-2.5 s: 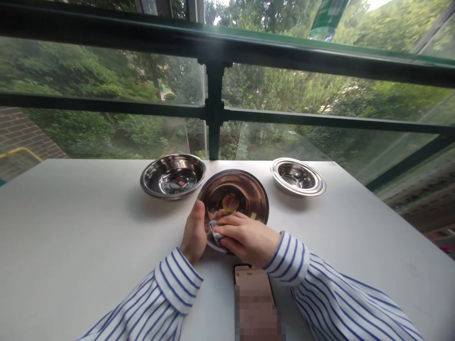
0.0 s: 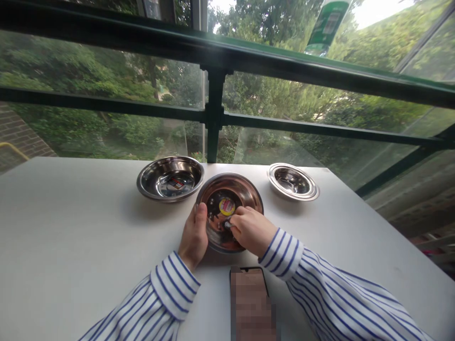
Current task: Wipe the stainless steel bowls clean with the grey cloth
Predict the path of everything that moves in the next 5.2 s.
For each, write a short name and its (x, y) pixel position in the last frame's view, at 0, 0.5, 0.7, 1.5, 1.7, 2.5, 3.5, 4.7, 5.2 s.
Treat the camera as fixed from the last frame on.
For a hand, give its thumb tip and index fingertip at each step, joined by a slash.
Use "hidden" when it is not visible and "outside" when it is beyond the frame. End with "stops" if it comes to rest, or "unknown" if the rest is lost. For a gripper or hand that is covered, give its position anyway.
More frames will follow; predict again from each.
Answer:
small grey cloth: (229, 224) (219, 196) (210, 218) (212, 224) (217, 225) (202, 229) (227, 232) (212, 235) (230, 235)
right hand: (233, 223)/(235, 227) (219, 198)/(219, 199) (211, 223)/(211, 226) (216, 228)/(213, 230) (219, 225)/(219, 227) (205, 241)/(199, 231) (231, 241)/(224, 232) (220, 250)/(211, 231) (235, 245)/(226, 236)

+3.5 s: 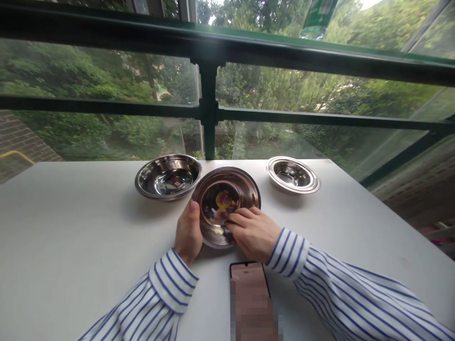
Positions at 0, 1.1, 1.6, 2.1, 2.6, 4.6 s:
small grey cloth: (227, 228) (212, 231) (230, 231) (226, 233) (223, 228) (220, 238)
left hand: (194, 202)/(206, 194) (196, 205)/(206, 190) (196, 203)/(205, 188) (199, 203)/(208, 189) (201, 203)/(208, 189) (186, 195)/(206, 185)
right hand: (231, 237)/(224, 228) (220, 246)/(210, 228) (236, 241)/(226, 232) (233, 240)/(221, 235) (229, 235)/(222, 232) (226, 246)/(217, 234)

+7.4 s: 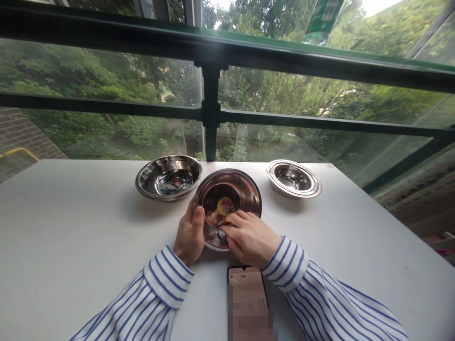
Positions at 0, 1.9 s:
small grey cloth: (223, 231) (213, 233)
right hand: (225, 239)/(221, 234) (221, 245)/(210, 230)

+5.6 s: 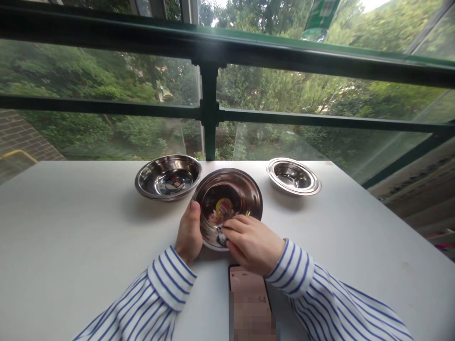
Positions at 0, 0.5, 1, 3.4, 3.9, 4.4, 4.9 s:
small grey cloth: (223, 237) (225, 237) (221, 239) (215, 232) (235, 220) (236, 228) (217, 234)
right hand: (227, 244)/(220, 236) (231, 246)/(219, 237) (225, 252)/(215, 234) (227, 237)/(216, 235) (238, 222)/(237, 225) (237, 233)/(234, 234) (229, 235)/(223, 237)

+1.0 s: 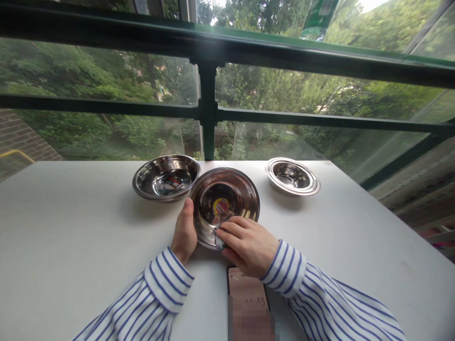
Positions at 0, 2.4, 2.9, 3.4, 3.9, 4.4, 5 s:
small grey cloth: (220, 240) (214, 233) (234, 221) (235, 228) (216, 234) (229, 198) (210, 221)
left hand: (187, 199)/(206, 192) (195, 205)/(211, 197) (199, 204)/(213, 195) unknown
right hand: (223, 253)/(214, 235) (226, 237)/(215, 235) (237, 222)/(236, 226) (236, 233)/(233, 235) (228, 236)/(222, 237) (230, 203)/(225, 199) (217, 226)/(212, 227)

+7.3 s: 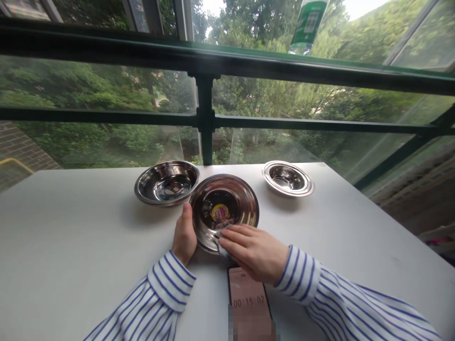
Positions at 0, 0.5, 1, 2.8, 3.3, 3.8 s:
small grey cloth: (221, 241) (228, 231) (217, 243) (199, 209) (211, 199) (203, 213)
right hand: (225, 259)/(211, 244) (233, 238)/(224, 229) (227, 251)/(212, 241) (205, 222)/(195, 207) (213, 209)/(209, 204) (212, 219)/(205, 218)

